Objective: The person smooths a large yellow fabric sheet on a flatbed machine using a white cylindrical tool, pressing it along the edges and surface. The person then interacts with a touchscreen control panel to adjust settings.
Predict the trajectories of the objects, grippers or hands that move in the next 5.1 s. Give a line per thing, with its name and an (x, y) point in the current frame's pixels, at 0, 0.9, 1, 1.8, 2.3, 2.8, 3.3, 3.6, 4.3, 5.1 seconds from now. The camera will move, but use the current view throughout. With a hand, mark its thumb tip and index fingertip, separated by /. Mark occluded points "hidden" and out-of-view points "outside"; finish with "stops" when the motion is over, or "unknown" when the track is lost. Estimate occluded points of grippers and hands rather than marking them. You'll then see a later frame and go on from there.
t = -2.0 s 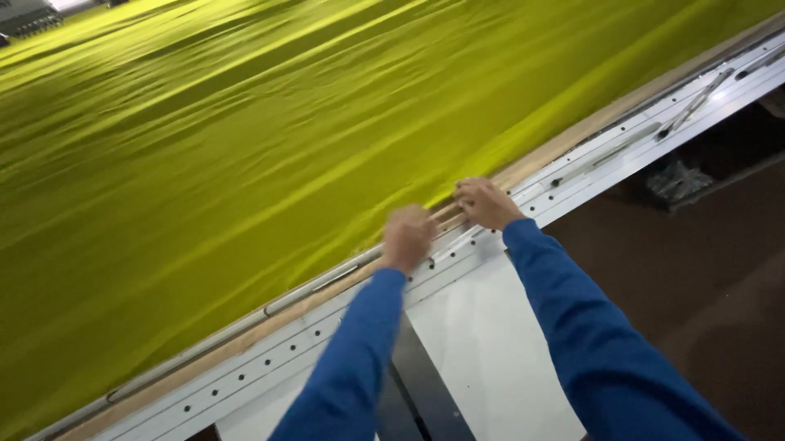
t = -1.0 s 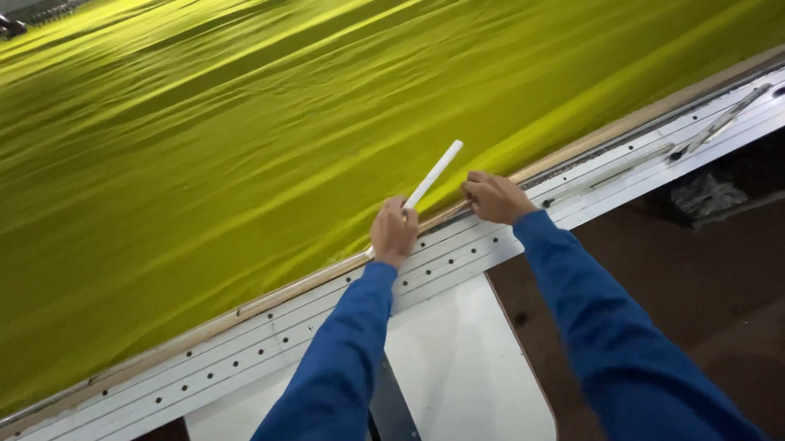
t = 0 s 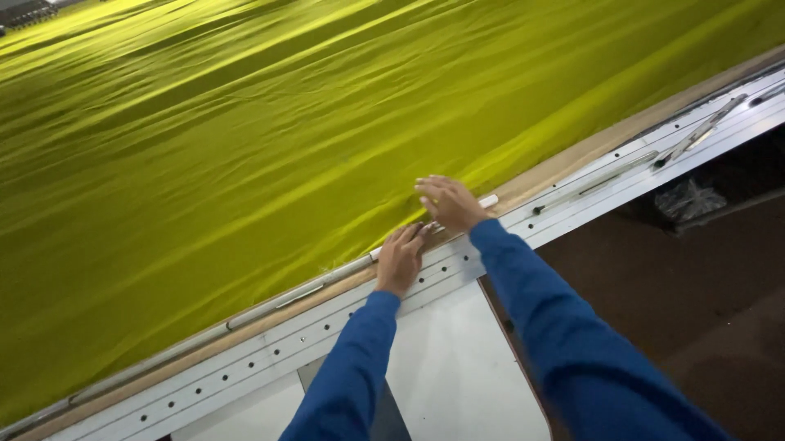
left hand: (421, 245)/(430, 230) (428, 247)/(428, 234) (439, 242)/(437, 233) (407, 210)/(388, 194) (405, 208)/(390, 187) (410, 206)/(396, 188) (438, 223)/(433, 216) (454, 225)/(443, 220) (481, 224)/(471, 226) (471, 231)/(466, 231)
right hand: (425, 200)/(415, 192) (410, 208)/(398, 190) (417, 206)/(407, 186) (411, 214)/(400, 191) (411, 203)/(401, 188) (424, 147)/(426, 170) (443, 197)/(450, 203) (473, 223)/(470, 219) (476, 223)/(483, 223) (446, 173)/(453, 197)

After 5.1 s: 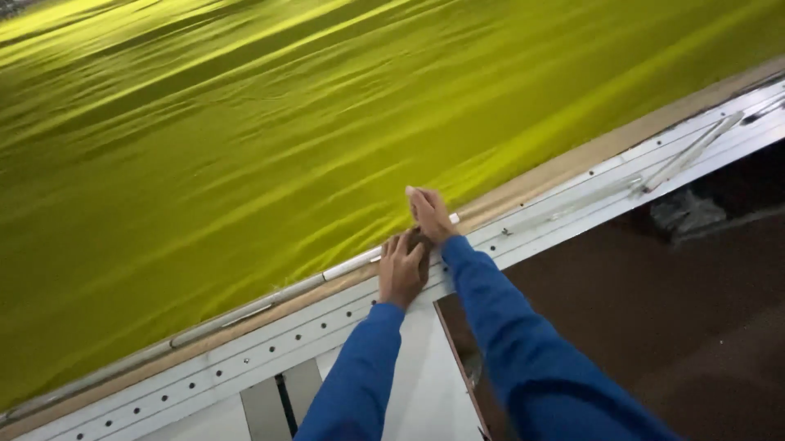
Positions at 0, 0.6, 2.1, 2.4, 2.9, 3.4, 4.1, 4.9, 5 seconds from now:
left hand: (431, 249)/(427, 249) (380, 221)/(368, 198) (500, 196)/(478, 175) (594, 161)/(579, 130) outside outside outside outside outside
right hand: (408, 188)/(415, 212) (384, 213)/(391, 177) (524, 187)/(523, 166) (626, 153)/(638, 125) outside outside outside outside outside

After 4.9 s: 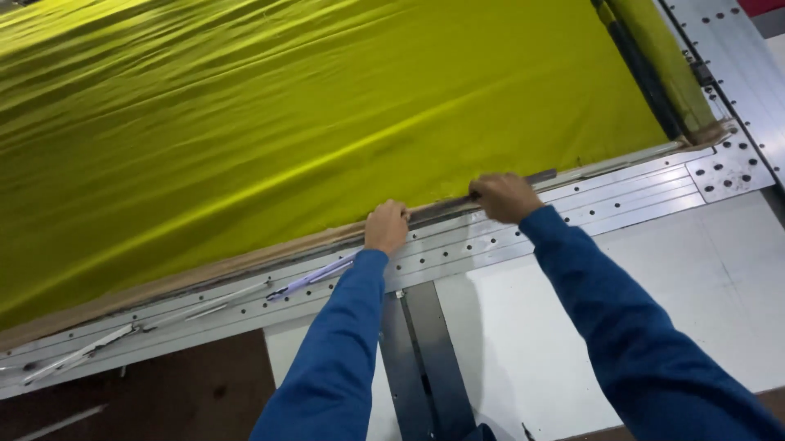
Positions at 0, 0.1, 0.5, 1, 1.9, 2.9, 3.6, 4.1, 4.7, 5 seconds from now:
dark gray clamp strip: (481, 195) (485, 179) (459, 189) (458, 206) (463, 208) (461, 205) (462, 206) (452, 210) stops
shiny purple clamp strip: (321, 273) (321, 273) (321, 273) (321, 273) (321, 273) (321, 273) (321, 273) (325, 237) (334, 235) (343, 226)
left hand: (405, 216)/(404, 218) (406, 207)/(406, 209) (414, 228)/(414, 227) (422, 232)/(420, 229) (448, 245)/(446, 238) (422, 179)/(403, 162) (402, 218)/(390, 195) (301, 259)/(301, 247) (305, 251)/(306, 234) (299, 262)/(302, 257)
right hand: (481, 202)/(474, 194) (481, 185)/(474, 176) (452, 196)/(444, 190) (453, 212)/(443, 206) (436, 193)/(438, 171) (435, 191)/(434, 172) (441, 176)/(456, 181) (389, 226)/(392, 222) (326, 242)/(322, 235) (338, 237)/(331, 224)

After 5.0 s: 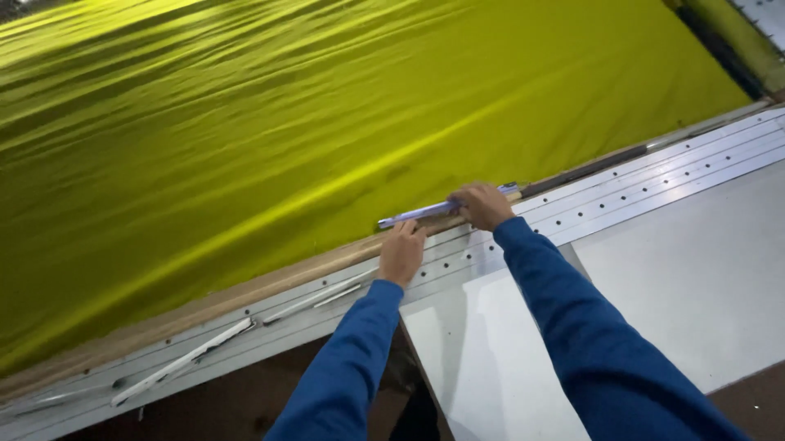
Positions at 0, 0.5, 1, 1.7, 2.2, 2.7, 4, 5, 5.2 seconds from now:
shiny purple clamp strip: (446, 206) (448, 201) (450, 219) (456, 222) (457, 220) stops
light gray clamp strip: (319, 296) (319, 296) (319, 296) (319, 296) (319, 296) (319, 296) (342, 286) (352, 236) (321, 262)
left hand: (424, 238)/(424, 234) (419, 223)/(420, 219) (424, 242)/(425, 241) (431, 200)/(417, 188) (425, 196)/(412, 176) (424, 199)/(413, 179) (341, 295)/(337, 283) (291, 294)/(291, 291) (290, 299)/(290, 290)
right hand: (459, 211)/(449, 199) (453, 205)/(441, 199) (455, 226)/(445, 216) (434, 198)/(437, 179) (433, 194)/(436, 176) (453, 181)/(457, 197) (387, 218)/(397, 196) (364, 237)/(357, 233) (335, 257)/(329, 258)

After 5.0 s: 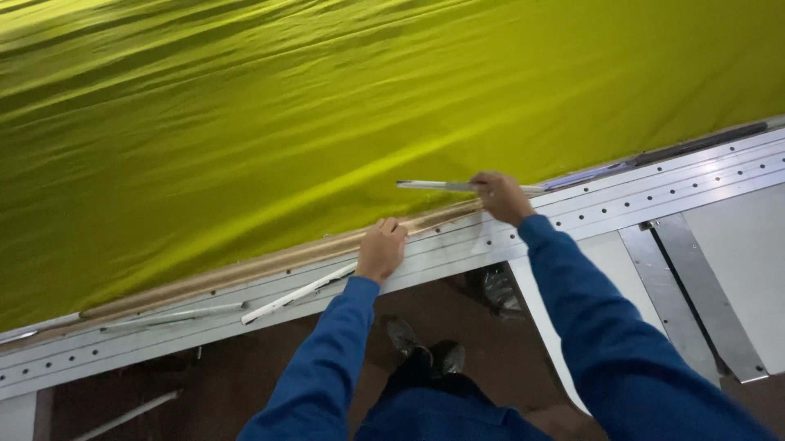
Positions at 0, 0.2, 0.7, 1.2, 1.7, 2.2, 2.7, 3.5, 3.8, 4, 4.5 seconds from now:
light gray clamp strip: (469, 187) (442, 208) (437, 211) (433, 215) (433, 211) (436, 187) (439, 205) (431, 210) stops
chipped white clamp strip: (304, 292) (304, 292) (304, 292) (304, 292) (304, 292) (304, 292) (304, 292) (304, 292) (304, 286) (302, 264) (256, 225)
left hand: (404, 239)/(403, 236) (405, 242)/(405, 234) (409, 243)/(406, 230) (418, 232)/(416, 224) (413, 192)/(402, 181) (417, 176)/(403, 162) (379, 214)/(369, 198) (329, 280)/(325, 258) (318, 291)/(317, 272) (307, 270)/(310, 257) (267, 228)/(277, 216)
right hand: (477, 190)/(469, 186) (450, 207)/(444, 207) (440, 224)/(436, 220) (437, 185)/(443, 171) (435, 188)/(445, 168) (431, 173)/(445, 146) (435, 176)/(448, 152) (343, 222)/(359, 200) (345, 228)/(359, 213) (356, 207)/(371, 204) (297, 259)/(295, 254)

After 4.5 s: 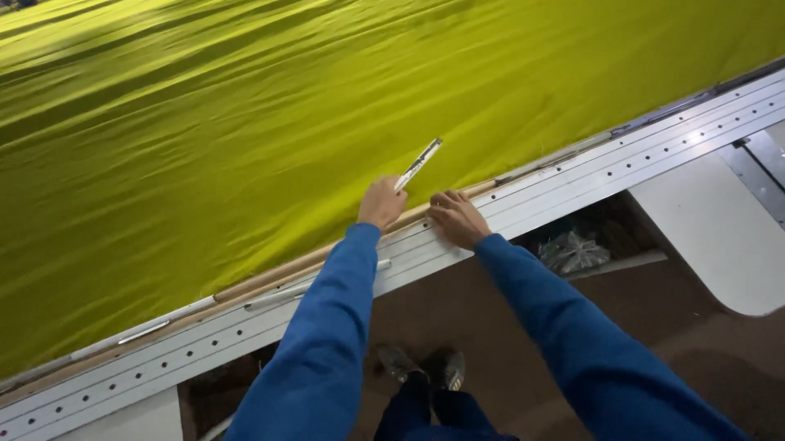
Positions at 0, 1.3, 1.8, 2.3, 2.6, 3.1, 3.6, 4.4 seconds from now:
chipped white clamp strip: (395, 190) (437, 203) (439, 198) (441, 186) (441, 189) (444, 203) (440, 202) (401, 224)
left hand: (401, 194)/(403, 184) (424, 220)/(430, 215) (433, 224)/(432, 222) (441, 214)/(437, 211) (432, 223)/(426, 218) (436, 226)/(429, 221) (439, 221)/(432, 216) (349, 277)/(348, 254)
right hand: (431, 222)/(429, 217) (441, 194)/(445, 193) (436, 181)/(447, 185) (418, 173)/(429, 181) (431, 158)/(437, 173) (421, 178)/(433, 187) (424, 175)/(437, 186) (362, 231)/(363, 212)

